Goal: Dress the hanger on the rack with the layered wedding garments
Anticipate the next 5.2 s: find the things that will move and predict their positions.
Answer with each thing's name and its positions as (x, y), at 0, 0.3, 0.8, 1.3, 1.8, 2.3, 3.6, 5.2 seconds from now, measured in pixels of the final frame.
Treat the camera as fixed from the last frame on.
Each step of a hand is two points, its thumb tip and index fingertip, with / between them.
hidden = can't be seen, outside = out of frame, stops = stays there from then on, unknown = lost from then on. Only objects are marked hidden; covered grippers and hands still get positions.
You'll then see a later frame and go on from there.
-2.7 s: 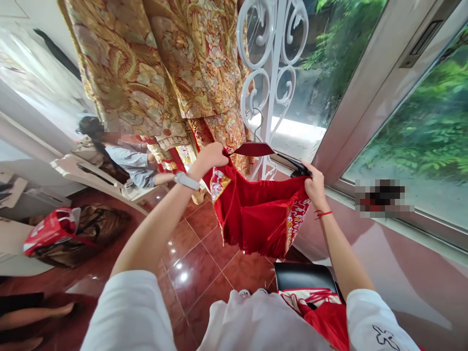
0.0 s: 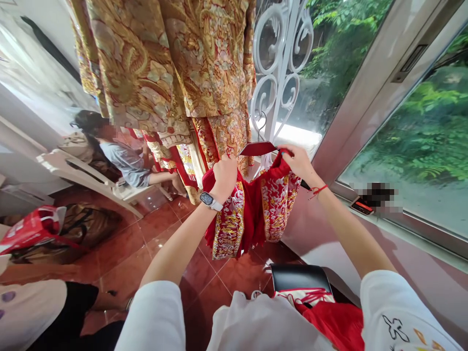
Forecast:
red embroidered pleated skirt: (252, 207) (255, 208) (255, 205) (249, 198) (250, 198) (248, 196) (248, 205) (245, 208)
left hand: (229, 162)/(231, 162) (236, 165)/(234, 162) (241, 165)/(238, 153) (230, 196)/(232, 182) (234, 208)/(230, 194) (233, 222)/(236, 220) (250, 259)/(253, 256) (245, 240)/(248, 248)
right hand: (285, 155)/(275, 148) (279, 156)/(274, 149) (282, 156)/(271, 148) (251, 203)/(248, 191) (244, 221)/(239, 219) (249, 214)/(247, 206) (252, 256)/(246, 255) (258, 193)/(259, 194)

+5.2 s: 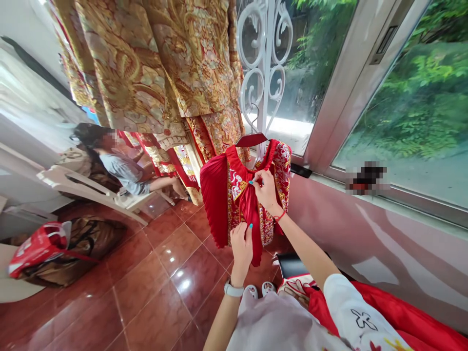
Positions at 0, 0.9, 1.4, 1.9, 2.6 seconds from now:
right hand: (256, 182)/(256, 182) (292, 154)/(287, 152) (285, 158)/(280, 152) (284, 158)/(282, 158) (285, 166)/(283, 148)

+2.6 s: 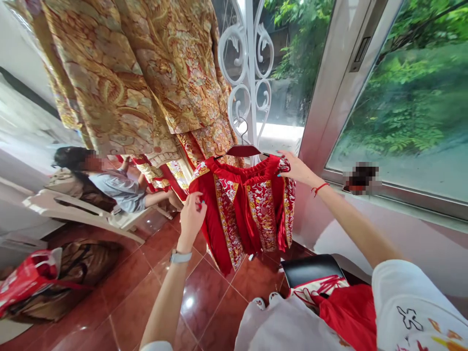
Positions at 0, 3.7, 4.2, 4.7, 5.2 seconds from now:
left hand: (203, 203)/(204, 196) (262, 211)/(259, 216) unknown
right hand: (280, 174)/(276, 156) (242, 190)/(249, 198) (237, 176)/(243, 180) unknown

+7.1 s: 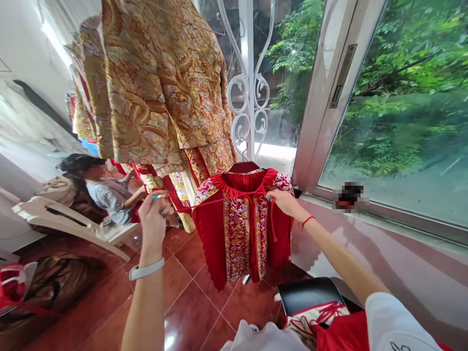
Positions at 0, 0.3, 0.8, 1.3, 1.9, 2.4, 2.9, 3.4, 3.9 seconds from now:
left hand: (161, 193)/(162, 196) (187, 217)/(186, 220) (246, 193)/(246, 194) (229, 194)/(225, 196) (242, 188)/(251, 182) (233, 188)/(239, 188) (235, 187)/(238, 190) (226, 190)/(227, 186) (203, 190)/(200, 188)
right hand: (274, 197)/(266, 199) (270, 193)/(262, 194) (265, 192)/(264, 190) (271, 189)/(267, 191) (245, 186)/(246, 191) (260, 181)/(256, 187) (262, 178)/(260, 184) (274, 183)/(276, 176) (279, 176)/(279, 180)

